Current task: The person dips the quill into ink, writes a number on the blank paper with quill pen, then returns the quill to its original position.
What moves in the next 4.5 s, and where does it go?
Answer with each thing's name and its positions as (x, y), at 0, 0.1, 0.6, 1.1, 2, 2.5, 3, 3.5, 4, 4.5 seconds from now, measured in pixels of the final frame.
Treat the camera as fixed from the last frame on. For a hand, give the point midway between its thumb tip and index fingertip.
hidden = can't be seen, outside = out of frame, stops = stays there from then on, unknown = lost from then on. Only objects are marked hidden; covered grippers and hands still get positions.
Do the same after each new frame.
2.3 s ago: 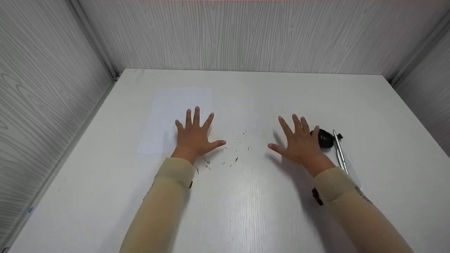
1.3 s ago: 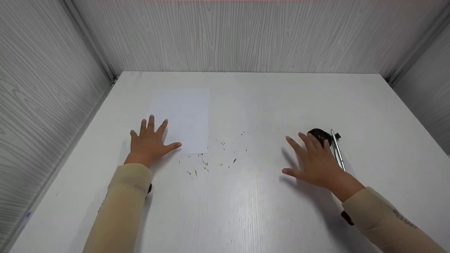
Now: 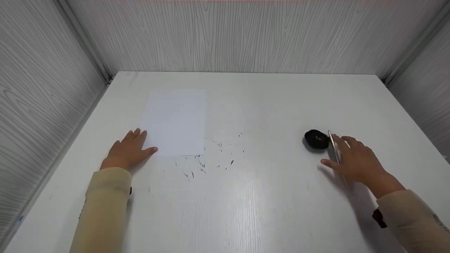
white sheet of paper: (174, 121) (174, 121) (176, 120) (180, 121) (189, 122) (210, 125) (221, 127) (233, 131) (241, 134) (246, 136)
white feather quill pen: (338, 160) (338, 160) (338, 161) (338, 161) (336, 158) (334, 158) (337, 157) (328, 149) (358, 136) (362, 133)
right hand: (324, 144) (326, 144) (331, 143) (329, 141) (327, 134) (323, 133) (320, 134) (319, 134) (325, 130) (326, 129)

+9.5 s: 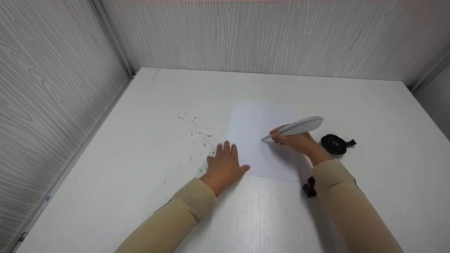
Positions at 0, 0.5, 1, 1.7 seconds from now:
white feather quill pen: (294, 129) (296, 133) (300, 137) (308, 138)
right hand: (268, 132) (270, 138) (273, 143) (281, 145)

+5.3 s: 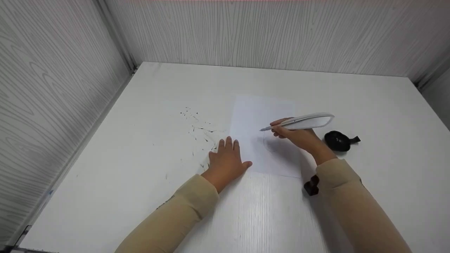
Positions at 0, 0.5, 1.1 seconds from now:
white feather quill pen: (298, 123) (304, 117) (321, 117)
right hand: (269, 123) (274, 113) (289, 112)

